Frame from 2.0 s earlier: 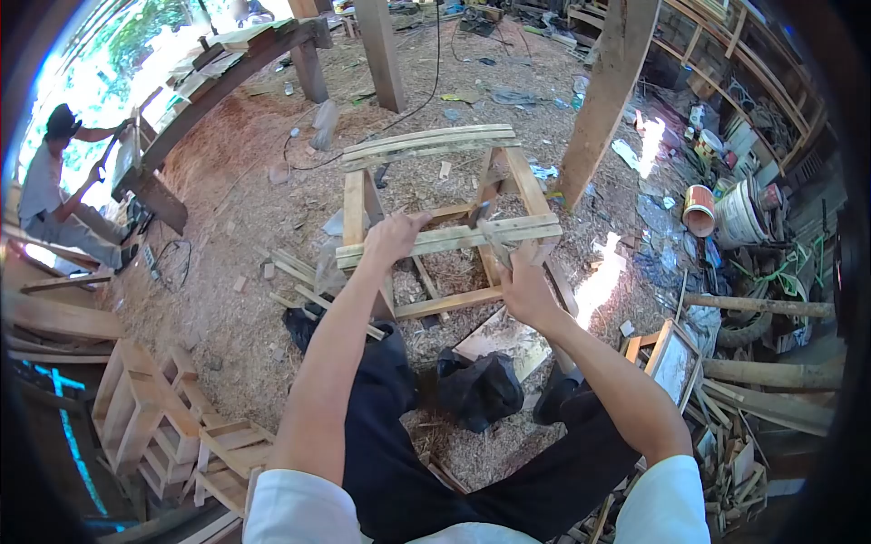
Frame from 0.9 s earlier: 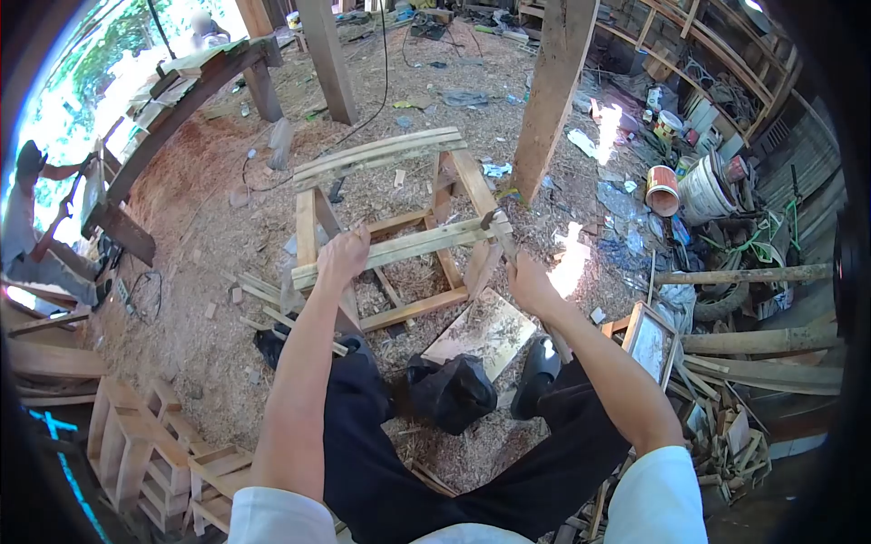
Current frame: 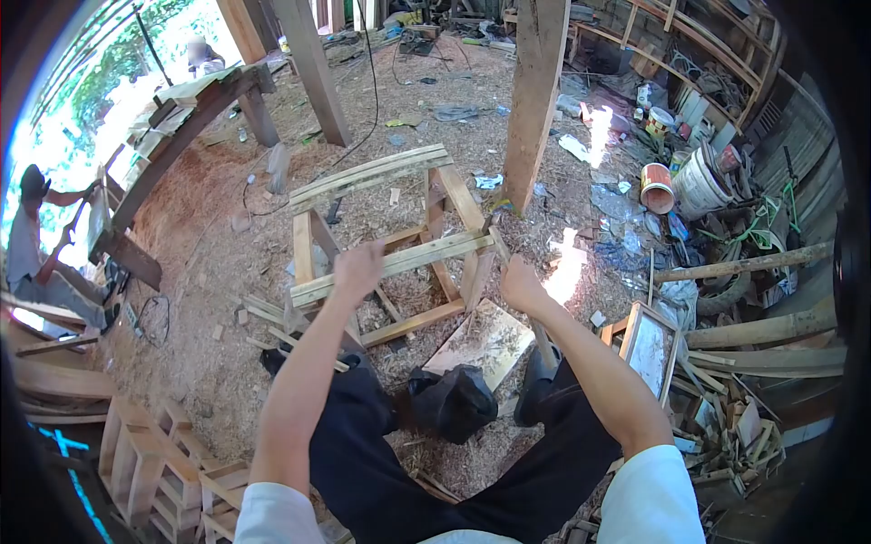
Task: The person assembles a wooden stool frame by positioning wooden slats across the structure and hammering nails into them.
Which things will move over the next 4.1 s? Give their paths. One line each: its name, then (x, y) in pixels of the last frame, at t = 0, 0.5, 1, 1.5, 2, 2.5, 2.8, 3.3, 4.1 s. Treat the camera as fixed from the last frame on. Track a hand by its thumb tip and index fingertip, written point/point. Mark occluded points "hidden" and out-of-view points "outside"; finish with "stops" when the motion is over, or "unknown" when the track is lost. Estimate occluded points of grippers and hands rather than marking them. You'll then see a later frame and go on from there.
wooden-handled claw hammer: (508, 262) (511, 251) (508, 227) (509, 225) (484, 265) (488, 262) (494, 262) (509, 245) (511, 252)
left hand: (385, 242)/(374, 254) (457, 241)/(448, 240) (453, 242)/(443, 227) (453, 241)/(444, 229) (453, 245)/(439, 230) (453, 245)/(441, 237) (458, 245)/(441, 233) (469, 255)/(448, 232) (470, 252)/(446, 231)
right hand: (504, 266)/(513, 268) (508, 259)/(517, 259) (499, 241)/(512, 246) (506, 233)/(519, 239) (488, 276)/(491, 270) (488, 272)/(493, 272) (492, 267)/(499, 263) (511, 259)/(523, 264) (514, 266)/(524, 268)

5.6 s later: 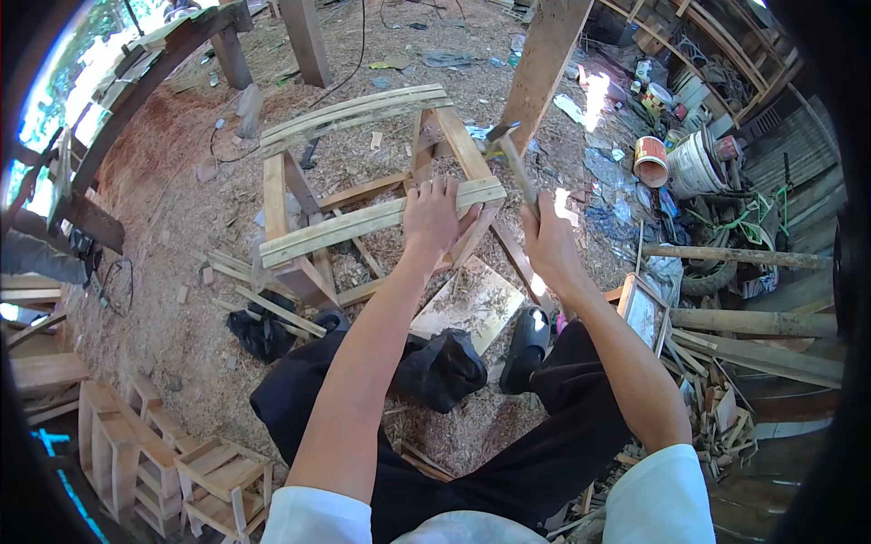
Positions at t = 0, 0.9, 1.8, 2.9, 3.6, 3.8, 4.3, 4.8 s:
wooden-handled claw hammer: (527, 186) (529, 224) (523, 235) (545, 207) (543, 215) (525, 230) (544, 229) (536, 221)
left hand: (476, 207)/(447, 184) (488, 218)/(463, 188) (488, 218)/(463, 187) (486, 218)/(463, 186) (486, 219)/(461, 188) (488, 219)/(463, 187) (462, 227)/(459, 189) (461, 223)/(461, 183)
right hand: (526, 214)/(534, 215) (531, 240)/(541, 242) (527, 241)/(536, 244) (534, 231)/(543, 236) (534, 229)/(543, 231) (527, 239)/(535, 234) (541, 256)/(545, 255) (537, 237)/(546, 237)

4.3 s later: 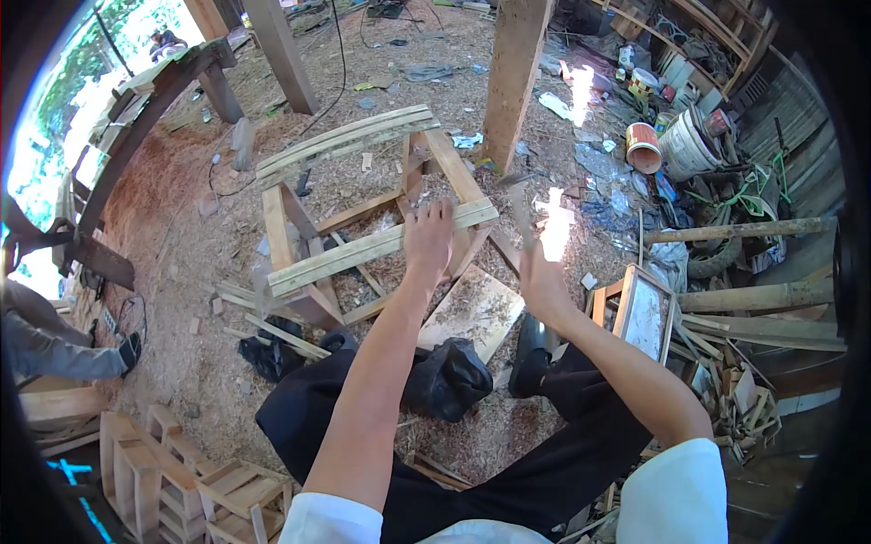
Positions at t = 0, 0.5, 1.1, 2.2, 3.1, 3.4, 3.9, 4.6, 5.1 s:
wooden-handled claw hammer: (525, 231) (517, 224) (508, 241) (320, 289) (313, 288) (358, 252) (516, 200) (512, 189) (619, 244)
wooden stool frame: (370, 212) (372, 210) (367, 211) (376, 216) (374, 213) (375, 211) (373, 215) (384, 200) (490, 200)
left hand: (448, 238)/(441, 202) (446, 235)/(442, 196) (451, 235)/(446, 196) (272, 284)/(274, 282) (272, 283)/(275, 283) (267, 280)/(273, 283) (285, 232)/(286, 250) (283, 225)/(278, 244) (415, 188)/(394, 199)
right hand: (524, 259)/(529, 258) (518, 240)/(529, 239) (508, 254)/(515, 253) (322, 312)/(338, 303) (316, 309)/(327, 296) (367, 268)/(380, 257) (499, 189)/(501, 200) (487, 171)/(491, 182) (608, 227)/(603, 234)

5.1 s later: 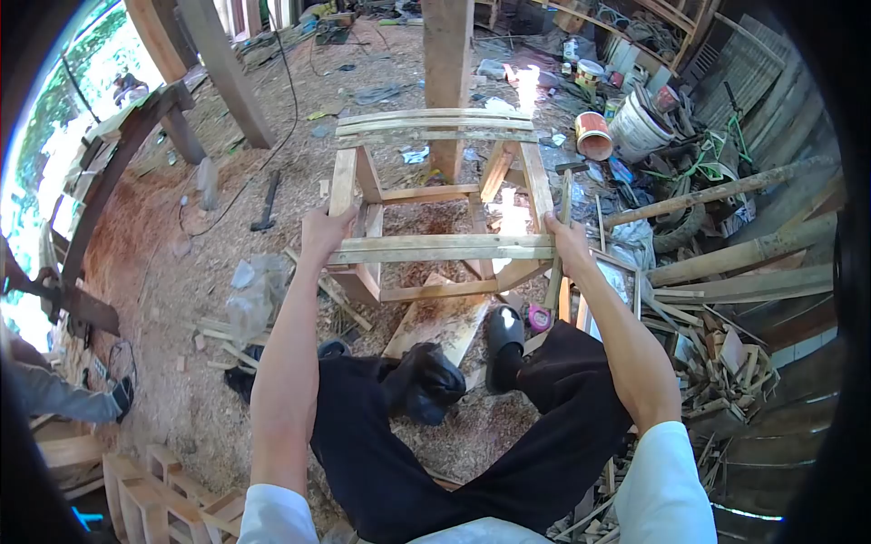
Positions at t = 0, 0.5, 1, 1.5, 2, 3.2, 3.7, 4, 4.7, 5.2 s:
wooden-handled claw hammer: (562, 228) (539, 232) (529, 241) (529, 228) (518, 210) (316, 307) (306, 366) (311, 368) (379, 237) (534, 215)
wooden stool frame: (438, 208) (427, 224) (418, 226) (418, 226) (411, 218) stops
thin pale wooden slat: (261, 371) (261, 371) (261, 371) (261, 371) (261, 371) (261, 371) (265, 369) (266, 364) (256, 260) (395, 204)
left hand: (357, 206)/(341, 219) (352, 200)/(328, 190) (428, 262)/(413, 244) (336, 213)/(312, 226) (353, 210)/(339, 193) (236, 324)/(236, 324) (277, 389)/(276, 376) (277, 374)/(276, 365) (295, 266)/(289, 250) (441, 219)/(438, 201)
right hand: (548, 214)/(546, 222) (518, 224)/(519, 236) (512, 229)/(514, 243) (514, 219)/(519, 237) (501, 206)/(516, 217) (309, 316)/(321, 315) (296, 374)/(303, 371) (299, 376)/(305, 373) (358, 253)/(370, 255) (513, 206)/(508, 210)

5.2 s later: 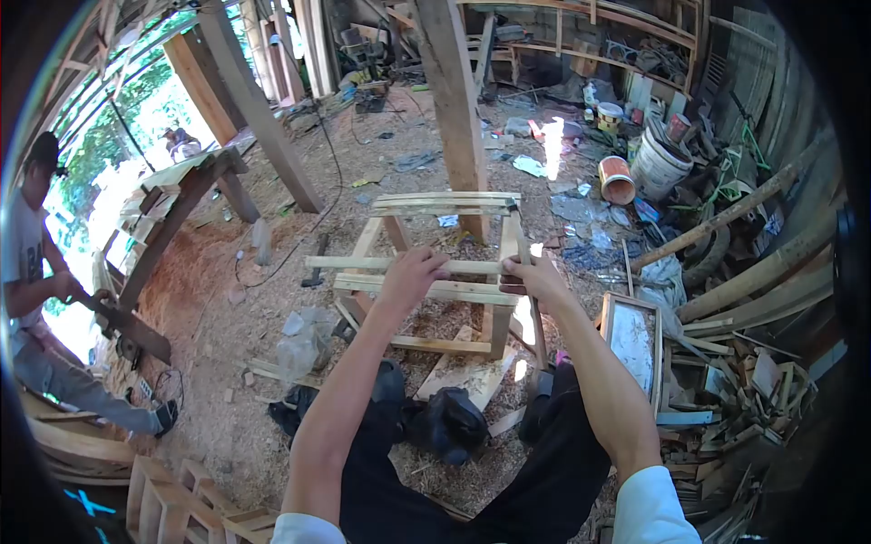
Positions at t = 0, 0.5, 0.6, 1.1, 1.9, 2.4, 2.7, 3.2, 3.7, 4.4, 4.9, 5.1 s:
wooden-handled claw hammer: (527, 265) (556, 270) (553, 278) (538, 281) (535, 285) (534, 276) (539, 270) (532, 275) (519, 277) (534, 246) (541, 274) (539, 276)
thin pale wooden slat: (408, 264) (442, 261) (440, 263) (430, 274) (420, 271) (418, 263) (419, 250) (422, 265) (407, 239) (425, 238) (420, 269) (422, 266)
left hand: (446, 274)/(443, 259) (468, 268)/(467, 258) (466, 270)/(466, 261) (467, 279)/(465, 269) (339, 268)/(340, 265) (333, 263)/(335, 257) (331, 249)/(333, 245) (338, 280)/(338, 275) (341, 247)/(349, 254) (397, 253)/(386, 254) (407, 282)/(388, 274) (405, 274)/(393, 262)
right hand: (506, 259)/(505, 263) (539, 261)/(536, 263) (532, 267)/(533, 269) (518, 272)/(520, 275) (517, 272)/(515, 278) (517, 267)/(516, 273) (525, 246)/(523, 252) (515, 254)/(512, 262) (503, 253)/(497, 260) (517, 235)/(518, 238) (520, 265)/(522, 266) (515, 270)/(519, 270)

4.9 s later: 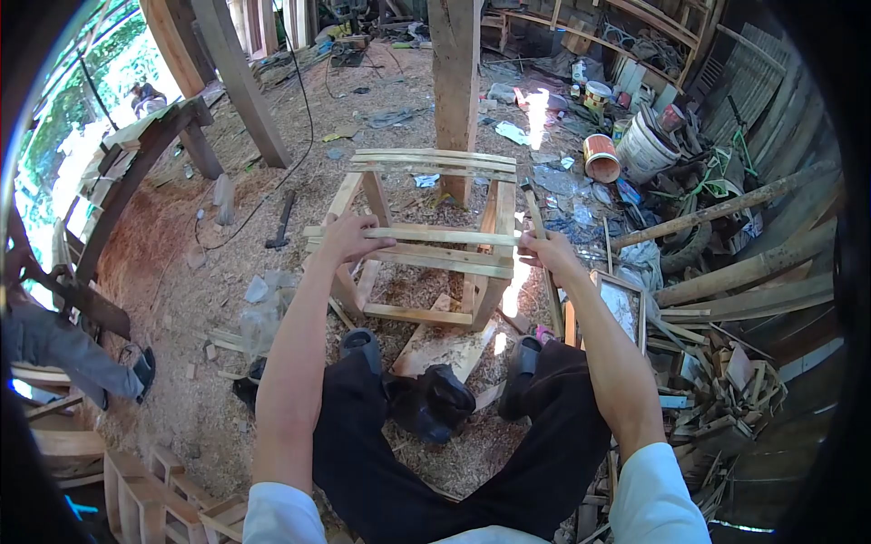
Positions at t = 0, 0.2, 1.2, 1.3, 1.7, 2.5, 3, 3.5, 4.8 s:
wooden-handled claw hammer: (543, 248) (540, 250) (538, 263) (539, 260) (538, 260) (539, 262) (540, 261) (543, 263) (557, 265)
thin pale wooden slat: (412, 234) (414, 230) (432, 234) stops
left hand: (395, 248)/(371, 237) (393, 238)/(377, 224) (458, 230)/(451, 230) (455, 232)/(448, 232) (453, 228)/(446, 228) (453, 229)/(446, 230) (476, 245)/(468, 232) (481, 248)/(470, 236) (479, 248)/(474, 237)
right hand: (522, 236)/(522, 237) (516, 241)/(519, 242) (518, 251)/(524, 251) (521, 249)/(526, 249) (520, 246)/(523, 250) (519, 251)/(525, 254) (519, 251)/(524, 252) (523, 249)/(525, 253) (560, 275)/(565, 274)

